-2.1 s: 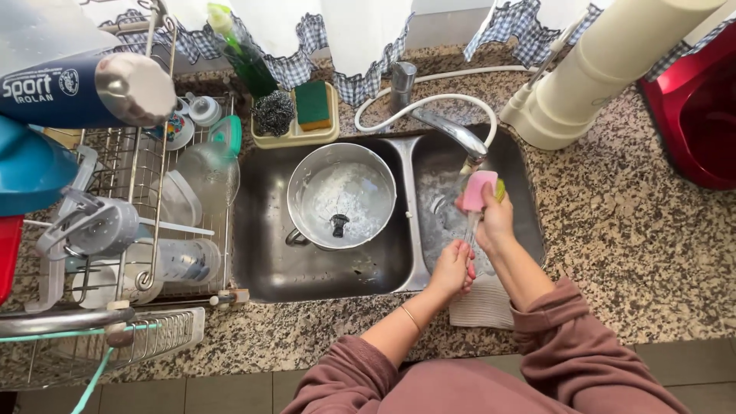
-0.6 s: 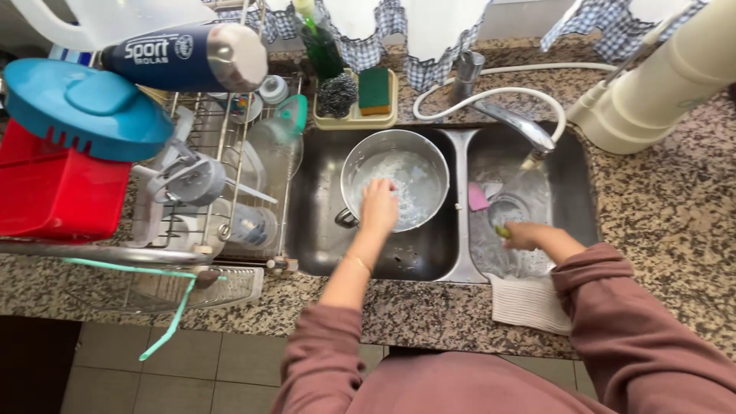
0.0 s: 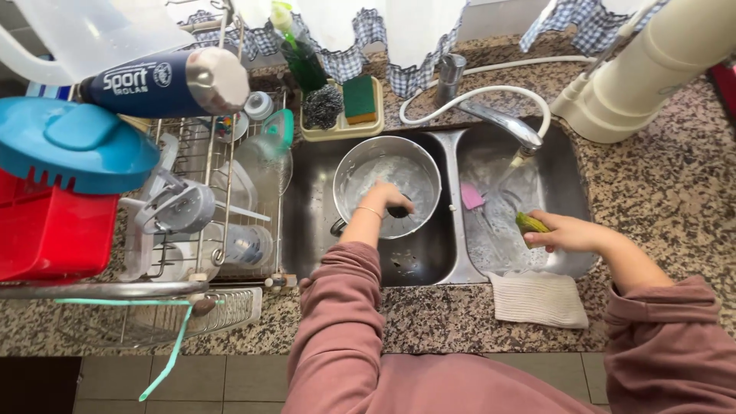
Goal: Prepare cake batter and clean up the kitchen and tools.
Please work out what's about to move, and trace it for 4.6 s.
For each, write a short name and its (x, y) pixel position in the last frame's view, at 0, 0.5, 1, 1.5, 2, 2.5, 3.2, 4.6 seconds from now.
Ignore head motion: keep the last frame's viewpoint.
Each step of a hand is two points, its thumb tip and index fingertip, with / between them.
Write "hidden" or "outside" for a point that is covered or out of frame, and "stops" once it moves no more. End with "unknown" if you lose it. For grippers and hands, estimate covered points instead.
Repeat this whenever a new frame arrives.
yellow-green sponge: (530, 223) (521, 221) (496, 181) (473, 182) (477, 185) (480, 205) (484, 218) (587, 226)
wire whisk attachment with black hub: (397, 208) (387, 206) (414, 189) (451, 214) (476, 226) (494, 240) (516, 222) (524, 238)
left hand: (409, 212)/(394, 202) (397, 203)/(386, 202) (425, 205)/(409, 193) (454, 223)/(442, 216) (470, 243)/(469, 222) (475, 265)/(482, 253) (503, 252)/(494, 245) (531, 256)/(531, 229)
right hand: (525, 238)/(524, 219) (514, 236)/(513, 218) (491, 192)/(490, 171) (478, 185)/(465, 177) (483, 187)/(475, 182) (483, 201)/(470, 204) (517, 211)/(482, 212) (571, 237)/(591, 218)

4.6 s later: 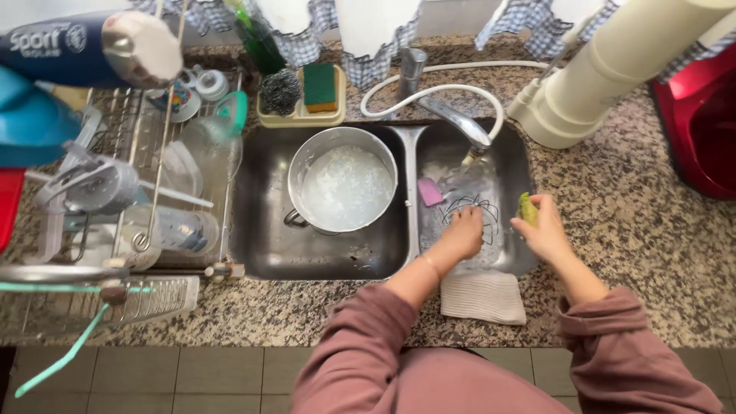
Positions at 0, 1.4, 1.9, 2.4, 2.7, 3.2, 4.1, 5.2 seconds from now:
yellow-green sponge: (528, 209) (384, 238) (399, 242) (444, 206) (423, 203) hidden hidden hidden
wire whisk attachment with black hub: (470, 220) (261, 202) stops
steel mixing bowl with handle: (342, 181) (311, 187) (285, 203) (289, 199) (282, 197) (238, 197) (209, 199) (260, 206)
left hand: (477, 238)/(479, 211) (320, 198)/(296, 211) (331, 207)/(307, 201) (342, 231)/(340, 234) (303, 227)/(299, 215) (292, 255)/(289, 267) (290, 256)/(270, 259) (300, 258)/(279, 259)
right hand: (513, 220)/(533, 201) (379, 221)/(379, 216) (386, 219)/(385, 234) (444, 193)/(435, 192) (424, 200)/(412, 189) (311, 223)/(295, 211) (309, 247)/(286, 221) (376, 211)/(359, 208)

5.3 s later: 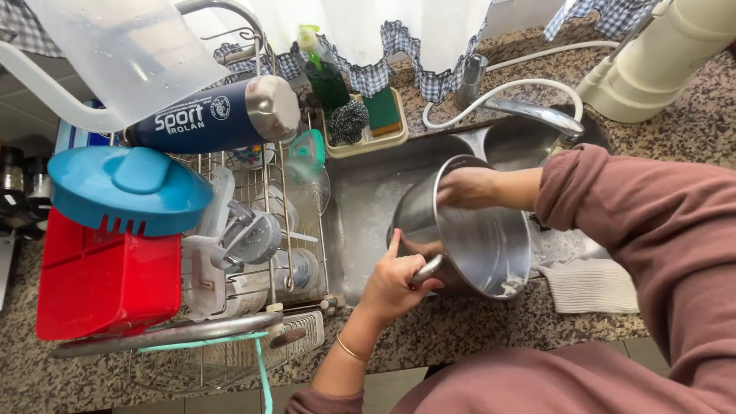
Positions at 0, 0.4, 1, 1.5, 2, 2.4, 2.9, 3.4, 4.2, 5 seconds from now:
yellow-green sponge: hidden hidden (459, 187) (462, 243) (423, 229) (479, 184) (467, 212) (416, 219) (501, 198) hidden
steel mixing bowl with handle: (462, 225) (452, 213) (440, 206) (423, 200) (464, 227) (429, 206) (399, 204) (415, 219) (431, 216) (431, 216)
left hand: (438, 282)/(417, 281) (437, 270)/(414, 272) (420, 268)/(394, 272) (415, 248)/(399, 254) (436, 274)/(423, 261) (437, 270)/(419, 289) (413, 247)/(406, 263) (416, 252)/(411, 256) (402, 267)/(387, 246) (529, 159)/(556, 147)
right hand: (468, 204)/(452, 202) (464, 268)/(450, 270) (496, 229)/(462, 215) (478, 247)/(451, 229) (438, 216)/(420, 223) (468, 197)/(473, 197) (459, 228)/(455, 224) (417, 241)/(408, 226) (498, 185)/(487, 192) (544, 155)/(544, 150)

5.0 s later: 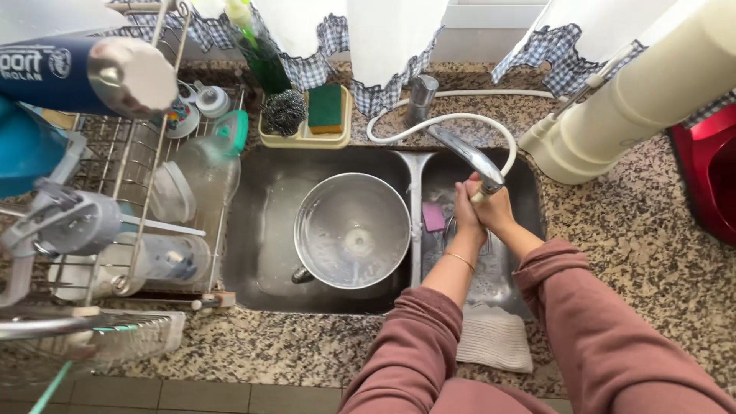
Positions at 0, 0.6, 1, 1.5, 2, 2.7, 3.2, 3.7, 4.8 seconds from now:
yellow-green sponge: hidden hidden hidden (311, 96) (295, 107) stops
wire whisk attachment with black hub: (469, 237) (469, 237) (469, 237) (469, 237) (469, 237) (469, 237) (444, 227) (449, 216) (463, 224)
left hand: (456, 183)/(483, 177) (474, 171)/(490, 170) (451, 177)/(453, 169) (287, 215)/(297, 205) (388, 207)/(393, 195) (467, 188)/(467, 187) (411, 212)/(423, 225) (407, 201)/(426, 200) (435, 210)/(424, 201)
right hand: (467, 184)/(469, 179) (474, 171)/(482, 174) (453, 195)/(462, 193) (299, 115)/(309, 89) (436, 182)/(431, 184) (450, 222)/(455, 211) (439, 206)/(440, 200) (449, 208)/(453, 189) (458, 189)/(453, 195)

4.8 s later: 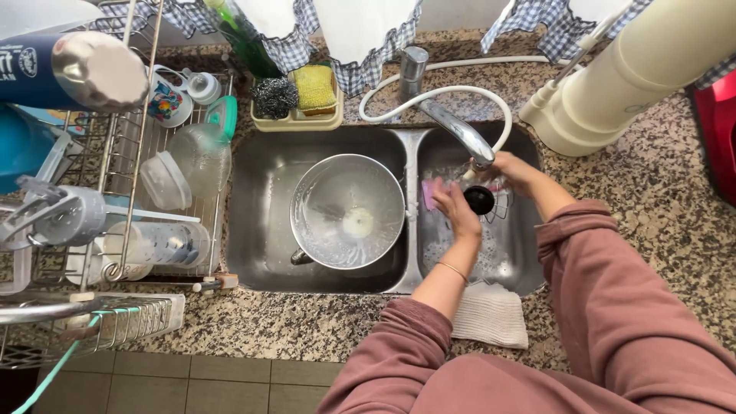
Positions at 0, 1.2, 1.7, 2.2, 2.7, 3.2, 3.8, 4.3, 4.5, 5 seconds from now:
pink silicone spatula head: (429, 193) (429, 193) (429, 193) (429, 193) (429, 193) (429, 193) (441, 186) (462, 182) (453, 170) (417, 168)
clear plastic spatula handle: hidden hidden hidden hidden hidden hidden (455, 243) (490, 230) (476, 212) (449, 199)
wire whisk attachment with black hub: (483, 197) (482, 191) (470, 192) (468, 216) (225, 124) (132, 118) (164, 118) stops
left hand: (454, 184)/(443, 176) (487, 215)/(473, 202) (430, 177)/(452, 181) (440, 202)/(442, 205) (237, 141)/(212, 131) (169, 98)/(160, 83) (379, 175)/(372, 169) (468, 183)/(472, 173) (463, 176)/(455, 165) (411, 156)/(413, 155)
right hand: (477, 162)/(471, 169) (477, 157)/(474, 170) (476, 211)/(466, 192) (508, 246)/(507, 231) (431, 193)/(425, 191) (432, 204)/(438, 203) (447, 228)/(450, 227) (482, 219)/(480, 230) (473, 192)/(468, 200) (436, 186)/(441, 196)

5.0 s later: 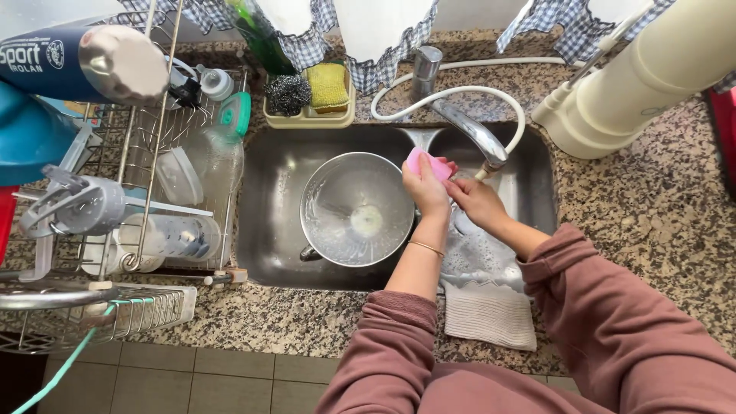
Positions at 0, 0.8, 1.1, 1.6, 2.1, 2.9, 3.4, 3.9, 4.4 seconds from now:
pink silicone spatula head: (428, 166) (444, 191) (454, 190) (467, 190) (469, 179) (343, 221) (164, 259) outside outside
clear plastic spatula handle: (459, 198) (477, 211) (482, 232) (489, 222) (495, 211) (435, 247) (293, 274) (29, 324) (29, 324)
left hand: (422, 153)/(424, 152) (443, 181)/(448, 181) (447, 183)/(442, 172) (473, 195)/(463, 175) (457, 185)/(457, 181) (317, 227)/(318, 225) unknown
right hand: (446, 184)/(451, 194) (468, 178)/(460, 174) (480, 177)/(474, 175) (467, 191)/(475, 188) (499, 158)/(489, 167) (441, 254)/(436, 248) unknown

